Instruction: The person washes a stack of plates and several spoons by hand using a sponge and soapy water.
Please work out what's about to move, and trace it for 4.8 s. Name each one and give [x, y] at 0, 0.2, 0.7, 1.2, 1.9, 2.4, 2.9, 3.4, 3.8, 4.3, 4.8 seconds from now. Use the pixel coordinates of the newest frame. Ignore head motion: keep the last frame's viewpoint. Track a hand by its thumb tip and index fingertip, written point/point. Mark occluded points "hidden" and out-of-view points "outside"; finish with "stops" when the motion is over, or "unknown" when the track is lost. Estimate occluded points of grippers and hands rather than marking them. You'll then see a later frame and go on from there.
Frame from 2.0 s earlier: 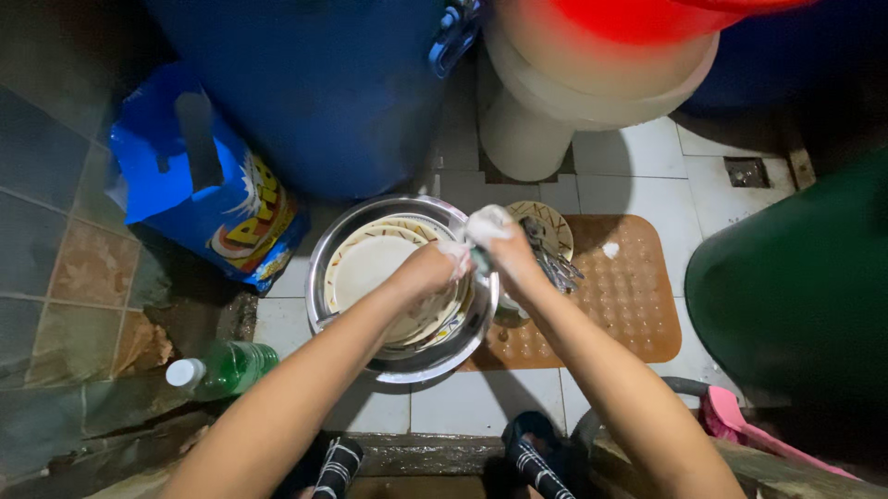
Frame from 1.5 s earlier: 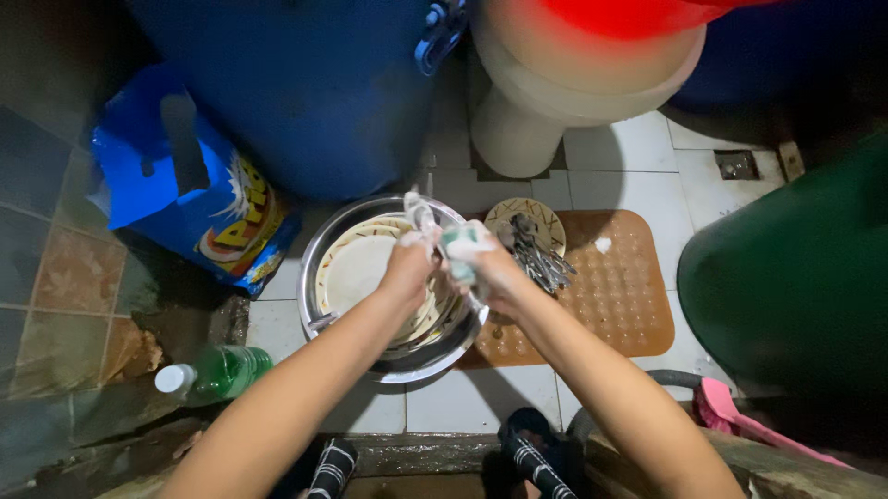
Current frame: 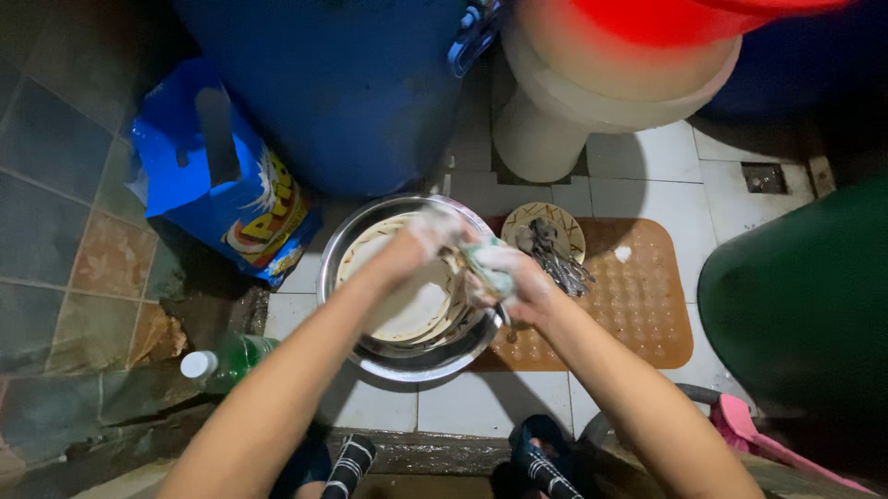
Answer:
soapy yellow-green sponge: [490, 270] [491, 266] [482, 262] [473, 270] [468, 271] [462, 274] [487, 254] [503, 236] [521, 227] [506, 234] [497, 261]
bunch of metal spoons: [463, 256] [461, 243] [449, 233] [452, 232] [433, 234] [426, 247] [471, 250] [475, 245] [480, 249] [482, 244] [494, 241]
left hand: [458, 222]/[468, 230] [448, 195]/[469, 212] [444, 196]/[447, 197] [454, 234]/[457, 224] [431, 202]/[430, 193] [422, 188]/[431, 199] [470, 213]/[488, 246] [461, 209]/[481, 255] [464, 219]/[480, 268] [473, 265]/[476, 274] [475, 266]/[478, 276]
right hand: [476, 257]/[468, 249] [490, 247]/[479, 277] [481, 248]/[465, 254] [465, 283]/[456, 261] [461, 279]/[456, 268] [473, 294]/[459, 259] [479, 251]/[483, 238] [496, 251]/[497, 237] [522, 236]/[527, 213] [509, 248]/[512, 218] [494, 240]/[489, 239]

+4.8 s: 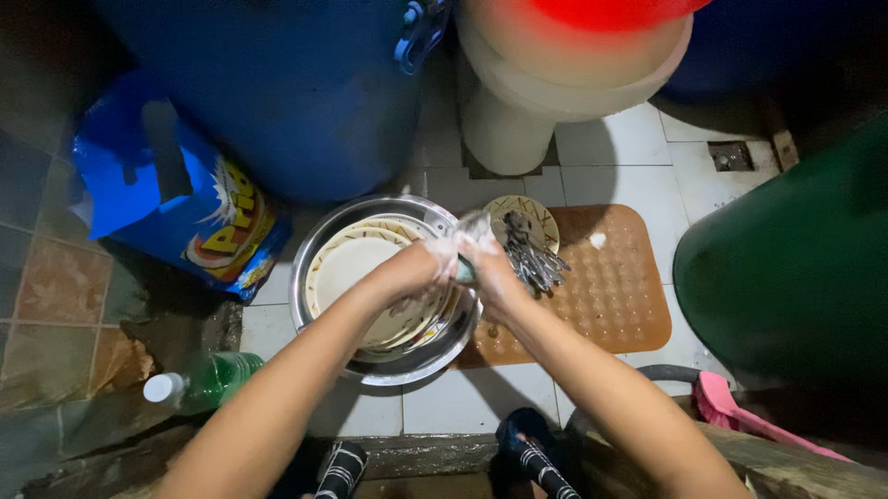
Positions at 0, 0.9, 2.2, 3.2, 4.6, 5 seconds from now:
soapy yellow-green sponge: [468, 256] [480, 230] [458, 236] [493, 213] [476, 240] [485, 235]
bunch of metal spoons: [463, 236] [458, 270] [442, 255] [464, 247] [465, 247] [470, 250]
metal spoon: hidden [497, 207] [557, 249] stops
right hand: [462, 235]/[458, 234] [473, 230]/[472, 216] [454, 250]/[455, 227] [492, 230]/[488, 205] [474, 231]/[467, 231] [472, 233]/[471, 230]

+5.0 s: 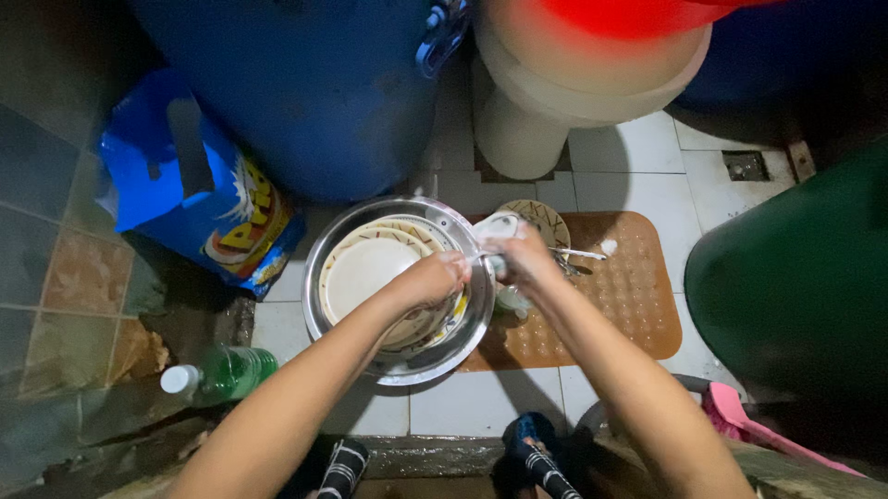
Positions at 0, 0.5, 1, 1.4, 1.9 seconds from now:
soapy yellow-green sponge: [495, 238] [518, 216] [504, 216] [454, 268] [477, 245]
bunch of metal spoons: [480, 254] [492, 243] [501, 225] [422, 246] [442, 232]
left hand: [466, 264]/[468, 274] [459, 264]/[463, 272] [449, 238]/[462, 244] [395, 218]/[395, 220] [418, 234]/[440, 225]
right hand: [483, 236]/[481, 234] [506, 217]/[512, 208] [501, 229]/[490, 211] [454, 282]/[441, 255] [470, 254]/[461, 241]

